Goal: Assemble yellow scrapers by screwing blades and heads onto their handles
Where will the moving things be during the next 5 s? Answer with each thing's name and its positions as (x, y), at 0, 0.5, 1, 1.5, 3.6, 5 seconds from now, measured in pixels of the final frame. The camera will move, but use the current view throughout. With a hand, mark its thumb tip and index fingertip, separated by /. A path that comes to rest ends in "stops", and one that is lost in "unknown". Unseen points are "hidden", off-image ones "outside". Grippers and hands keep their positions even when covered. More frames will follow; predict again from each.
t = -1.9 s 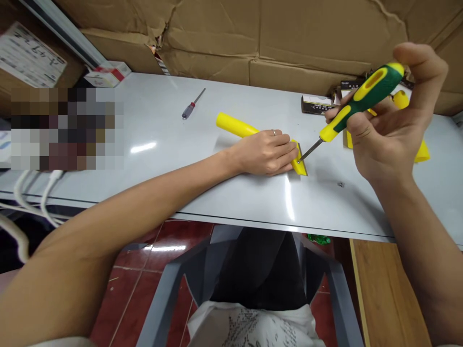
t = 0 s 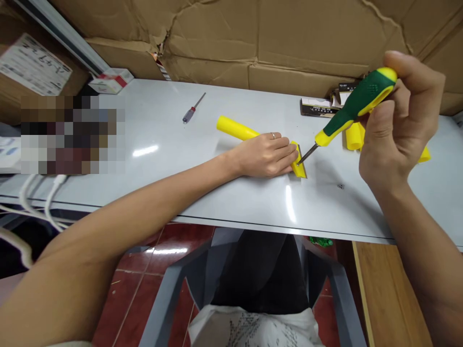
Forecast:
yellow scraper: (262, 143) (261, 143) (261, 142) (262, 143) (279, 147) (288, 147)
green and yellow screwdriver: (349, 114) (352, 120) (349, 119) (350, 117) (344, 114) (359, 116)
left hand: (295, 169)/(291, 157) (294, 169)/(291, 159) (295, 169)/(291, 158) (294, 168)/(292, 158) (277, 149)/(282, 145) (291, 153)/(283, 148)
right hand: (363, 138)/(387, 60) (343, 136)/(405, 77) (352, 133)/(402, 78) (357, 137)/(403, 80) (347, 116)/(382, 74) (332, 154)/(420, 71)

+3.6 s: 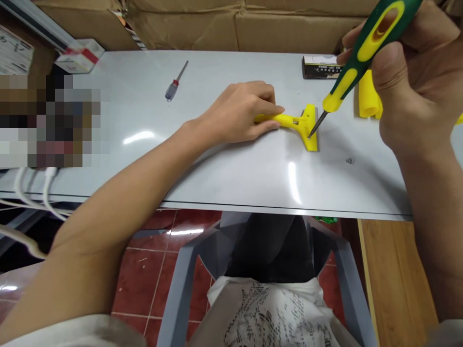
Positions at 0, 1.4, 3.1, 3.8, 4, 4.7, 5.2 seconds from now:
yellow scraper: (279, 120) (289, 120) (278, 119) (283, 121) stops
green and yellow screwdriver: (362, 58) (384, 58) (356, 66) (361, 71) (362, 68) (370, 59) (364, 60)
left hand: (276, 123)/(282, 119) (292, 127)/(284, 122) (279, 120)/(277, 118) stops
right hand: (366, 60)/outside (342, 121)/outside (351, 91)/outside (321, 100)/(407, 1) (323, 98)/outside (378, 74)/outside (383, 74)/outside

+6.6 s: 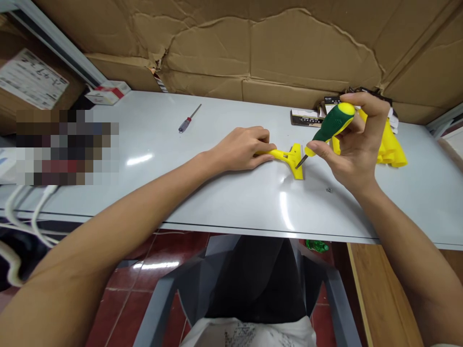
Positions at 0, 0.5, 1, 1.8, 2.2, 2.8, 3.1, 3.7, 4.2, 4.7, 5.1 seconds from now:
green and yellow screwdriver: (326, 133) (340, 122) (325, 130) (328, 134) (336, 130) (327, 129) (325, 131) (326, 134) (328, 131) stops
right hand: (303, 161)/(342, 104) (342, 135)/(382, 68) (334, 137)/(347, 82) (302, 154)/(340, 107) (318, 147)/(357, 90) (332, 142)/(346, 84) (328, 141)/(341, 85) (309, 159)/(334, 101) (318, 140)/(344, 84) (329, 139)/(346, 85) (330, 137)/(348, 86)

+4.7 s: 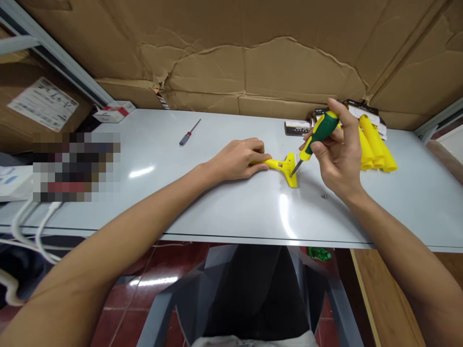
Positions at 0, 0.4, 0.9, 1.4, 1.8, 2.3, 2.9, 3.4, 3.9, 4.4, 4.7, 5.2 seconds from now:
green and yellow screwdriver: (315, 140) (316, 140) (315, 140) (314, 142) (312, 142) (318, 144) (327, 134) (316, 140) (316, 141) (312, 144) (313, 144) (316, 145)
right hand: (316, 149)/(328, 102) (318, 147)/(329, 103) (318, 149)/(326, 105) (317, 150)/(325, 107) (311, 155)/(313, 117) (298, 151)/(327, 116) (324, 139)/(349, 91) (318, 146)/(330, 101) (315, 147)/(327, 102) (311, 153)/(315, 117) (312, 151)/(321, 123) (308, 148)/(324, 124)

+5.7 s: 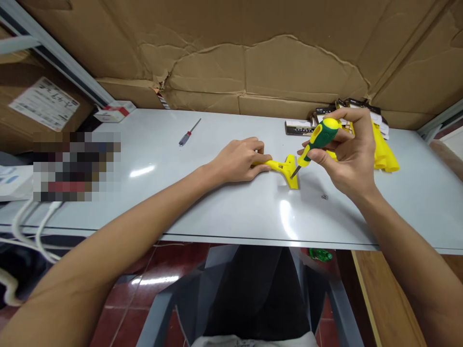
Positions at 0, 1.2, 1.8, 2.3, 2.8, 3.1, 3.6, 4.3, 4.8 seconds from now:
yellow scraper: (272, 165) (273, 164) (272, 162) (270, 143) (270, 145) (265, 139) (268, 151) (273, 168) (274, 166)
green and yellow screwdriver: (316, 145) (327, 135) (316, 164) (320, 166) stops
left hand: (268, 166)/(270, 163) (269, 166)/(268, 163) (271, 165)/(270, 157) (269, 149)/(264, 140) (272, 153)/(266, 142) (266, 147)/(259, 137) (267, 158)/(265, 149) (273, 173)/(268, 166) (274, 171)/(268, 164)
right hand: (304, 154)/(326, 127) (320, 143)/(335, 110) (307, 164)/(306, 151) (299, 146)/(298, 153) (288, 159)/(297, 165) (312, 192)/(318, 187) (326, 191)/(321, 193) (299, 163)/(300, 167) (298, 163)/(297, 169)

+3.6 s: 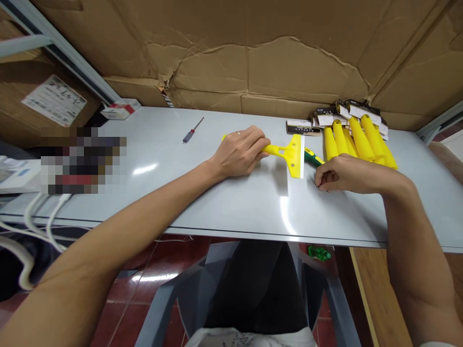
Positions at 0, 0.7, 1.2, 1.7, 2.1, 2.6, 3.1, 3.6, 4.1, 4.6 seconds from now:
yellow scraper: (269, 149) (274, 166) (275, 165) stops
left hand: (268, 156)/(266, 148) (274, 171)/(269, 164) (275, 169)/(269, 163) (278, 170)/(270, 161) (279, 168)/(271, 160) (278, 164)/(272, 159) (280, 164)/(273, 158) (279, 164)/(274, 159) (278, 166)/(273, 160) (276, 163)/(274, 159)
right hand: (325, 189)/(320, 192) (299, 161)/(300, 165) (298, 162)/(297, 167) (297, 166)/(300, 167) (297, 166)/(301, 166) (294, 167)/(299, 163) (295, 165)/(301, 164) (296, 169)/(303, 152) (296, 166)/(300, 155) (298, 164)/(295, 157)

